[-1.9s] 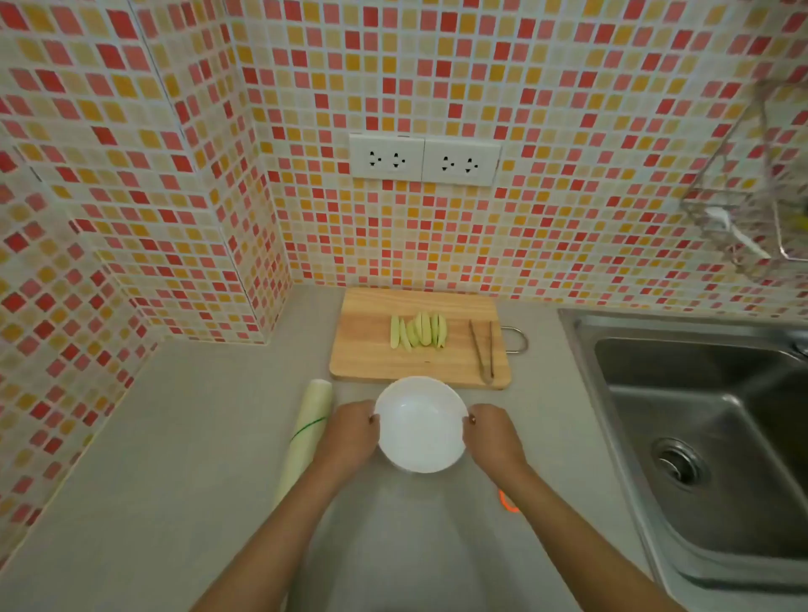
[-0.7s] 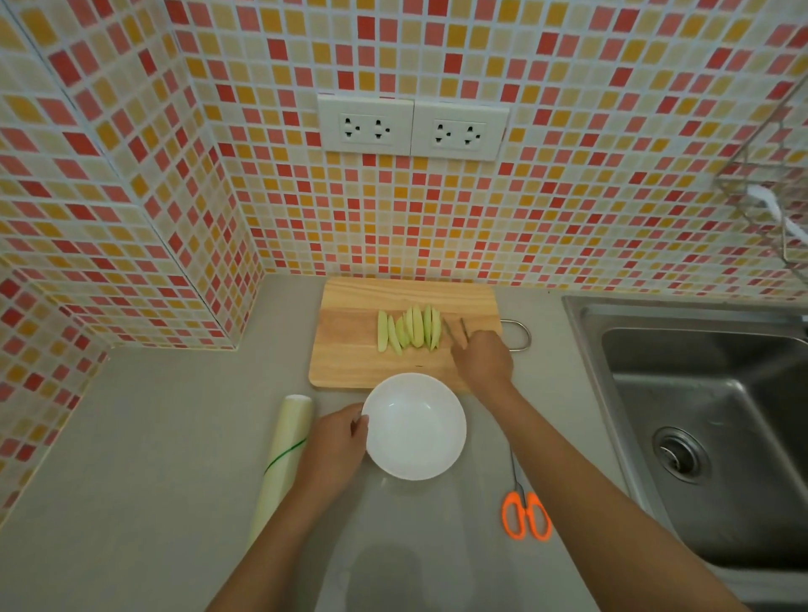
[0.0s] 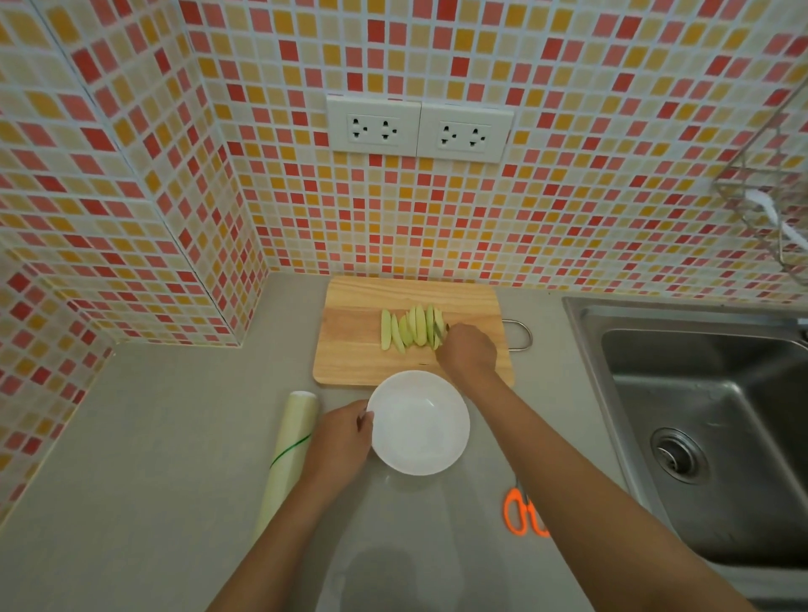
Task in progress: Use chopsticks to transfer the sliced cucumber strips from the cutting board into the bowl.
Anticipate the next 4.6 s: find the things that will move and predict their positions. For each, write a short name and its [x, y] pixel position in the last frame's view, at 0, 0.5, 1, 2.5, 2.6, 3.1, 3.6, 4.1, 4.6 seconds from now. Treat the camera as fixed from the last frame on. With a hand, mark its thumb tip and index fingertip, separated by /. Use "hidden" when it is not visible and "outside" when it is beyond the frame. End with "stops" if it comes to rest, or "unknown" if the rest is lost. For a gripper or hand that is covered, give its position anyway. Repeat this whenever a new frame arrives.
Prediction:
metal tongs: [443, 334] [447, 334] [447, 346] [440, 433] [442, 422] [430, 333] [443, 429] [423, 337] [416, 333]
cucumber strip: [439, 326] [444, 324] [437, 326] [431, 421] stops
cucumber strip: [431, 326] [431, 326] [431, 326] [423, 431] stops
cucumber strip: [420, 326] [420, 326] [420, 326] [420, 326] [420, 326] [423, 322] [426, 408] [431, 429] [431, 429]
right hand: [454, 350]/[448, 352] [452, 346]/[452, 350] [456, 364]/[469, 377] [451, 448]/[460, 460] [447, 434]/[462, 445] [439, 346]/[439, 351] [454, 447]/[464, 464] [430, 348]/[435, 355] [433, 349]/[423, 354]

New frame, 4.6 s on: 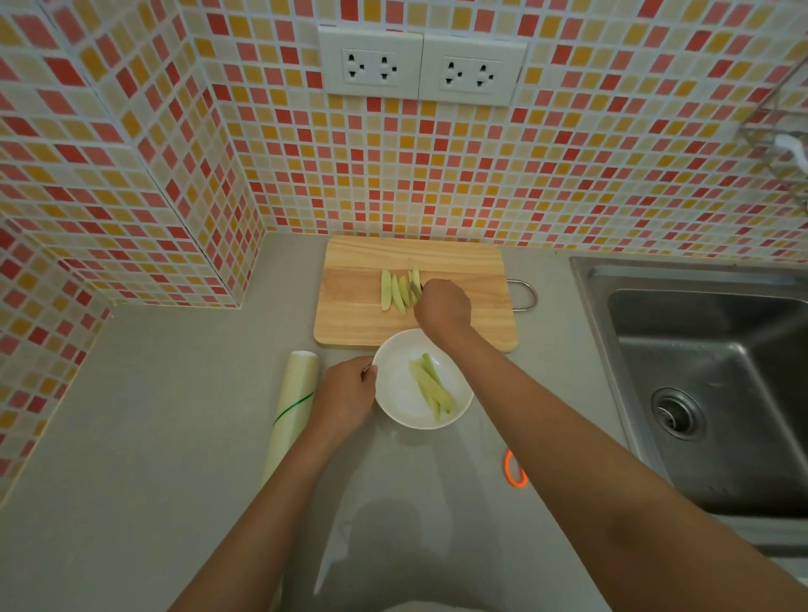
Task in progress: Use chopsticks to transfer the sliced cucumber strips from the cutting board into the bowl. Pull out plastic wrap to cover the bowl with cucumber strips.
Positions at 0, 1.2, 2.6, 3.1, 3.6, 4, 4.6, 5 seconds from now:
metal tongs: [418, 293] [419, 296] [444, 372] [401, 302] [432, 304] [434, 404] [477, 288] [480, 286]
cucumber strip: [396, 293] [396, 293] [425, 347] [428, 376] [428, 376] hidden hidden hidden
cucumber strip: [385, 289] [385, 289] [385, 289] [385, 289] [419, 283] [408, 383] [404, 393] [404, 393]
right hand: [435, 308]/[425, 313] [432, 310]/[434, 318] [457, 390]/[471, 410] [405, 312]/[418, 321] [446, 323]/[458, 336] [436, 419]/[451, 433] [470, 300]/[486, 306] [465, 295]/[489, 305]

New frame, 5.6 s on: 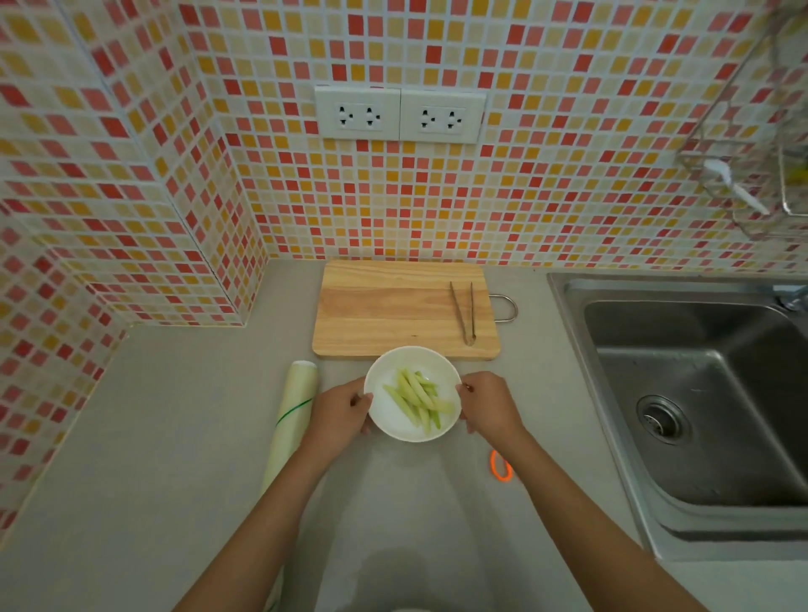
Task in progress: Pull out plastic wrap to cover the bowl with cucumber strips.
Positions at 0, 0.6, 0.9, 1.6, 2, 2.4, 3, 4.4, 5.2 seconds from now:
white bowl: [413, 394] [410, 441] [412, 453] stops
plastic wrap roll: [288, 433] [288, 433] [291, 482] [297, 462] [358, 434] [377, 440] [369, 410] [366, 368] [384, 383]
left hand: [365, 394]/[382, 386] [360, 430]/[377, 427] [300, 407]/[280, 403] [288, 413]/[288, 446] [350, 381]/[349, 431] [370, 389]/[366, 437] [358, 358]/[367, 399] [339, 317]/[356, 359] [361, 329]/[387, 371]
right hand: [467, 390]/[466, 410] [466, 429]/[459, 450] [458, 410]/[462, 412] [463, 393]/[473, 387] [387, 325]/[398, 362] [417, 329]/[415, 359] [408, 332]/[397, 369] [405, 396]/[408, 437] [415, 363]/[406, 392]

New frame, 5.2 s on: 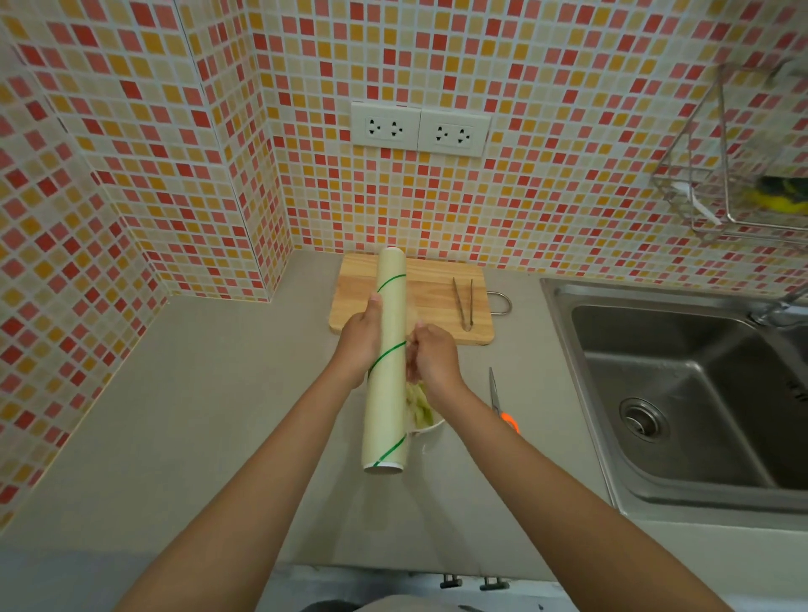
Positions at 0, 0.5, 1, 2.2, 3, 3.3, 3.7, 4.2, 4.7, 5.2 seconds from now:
plastic wrap roll: [389, 360] [377, 376] [377, 382] [352, 383] [347, 388] [343, 388] [346, 393] stops
clear plastic wrap sheet: [410, 366] [410, 388] [418, 392] [417, 396] [415, 399] [416, 397] [415, 402] [414, 399] stops
left hand: [378, 290]/[396, 329] [394, 324]/[397, 344] [409, 347]/[389, 345] [378, 357]/[367, 354] [382, 364]/[362, 360] [362, 353]/[355, 351] stops
right hand: [420, 323]/[412, 344] [436, 335]/[423, 357] [451, 338]/[435, 352] [476, 351]/[461, 353] [482, 361]/[469, 361] [484, 362]/[472, 364] [475, 373]/[470, 378] [464, 383]/[460, 381] [477, 342]/[462, 345] [442, 361]/[431, 355]

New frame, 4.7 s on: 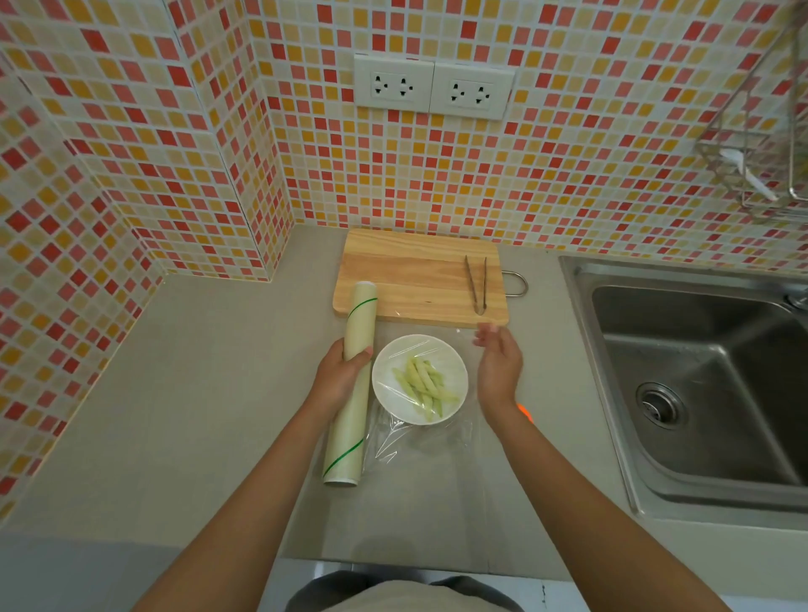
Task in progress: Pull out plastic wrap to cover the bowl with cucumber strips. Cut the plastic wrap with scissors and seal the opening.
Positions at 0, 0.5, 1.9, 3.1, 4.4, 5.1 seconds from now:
plastic wrap roll: [353, 384] [355, 382] [335, 383] [337, 381] stops
orange-handled scissors: [521, 410] [521, 410] [521, 410] [507, 426] outside [291, 572]
left hand: [369, 347]/[362, 342] [368, 346]/[362, 343] [335, 345]/[347, 348] stops
right hand: [492, 331]/[476, 333] [453, 350]/[441, 342] [455, 351]/[440, 344] [506, 409]/[517, 428] [353, 528]/[354, 598] [340, 477]/[334, 532]

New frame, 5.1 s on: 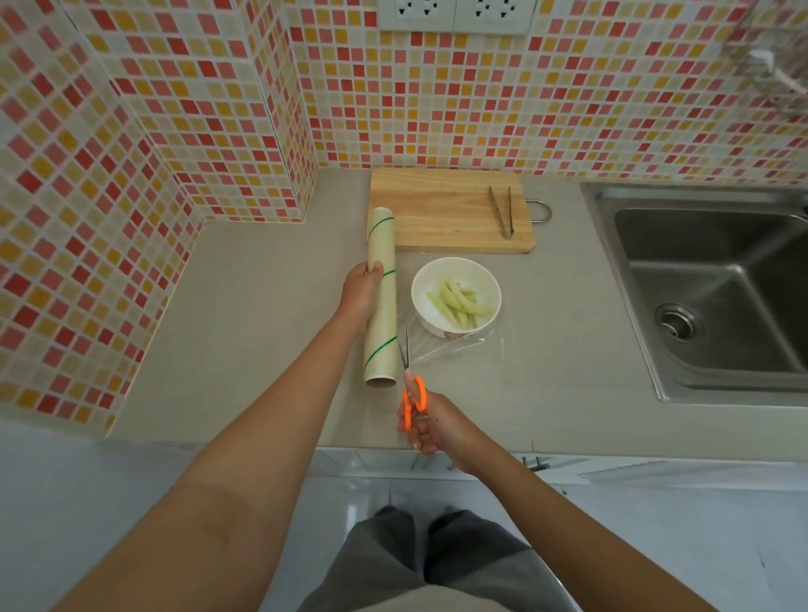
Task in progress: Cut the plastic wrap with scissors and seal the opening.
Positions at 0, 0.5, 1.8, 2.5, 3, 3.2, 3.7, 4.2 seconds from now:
plastic wrap roll: [381, 297] [384, 297] [386, 297] [384, 299] [381, 299] [382, 301] [383, 304] [382, 313]
orange-handled scissors: [410, 381] [407, 382] [407, 336] [406, 306] [404, 288] [406, 276] [407, 253] [412, 233]
right hand: [403, 370]/[401, 416] [398, 371]/[397, 414] [397, 326]/[413, 361] [397, 290]/[405, 330] [396, 272]/[401, 312] [397, 267]/[401, 303] [397, 238]/[402, 275] [402, 222]/[406, 250]

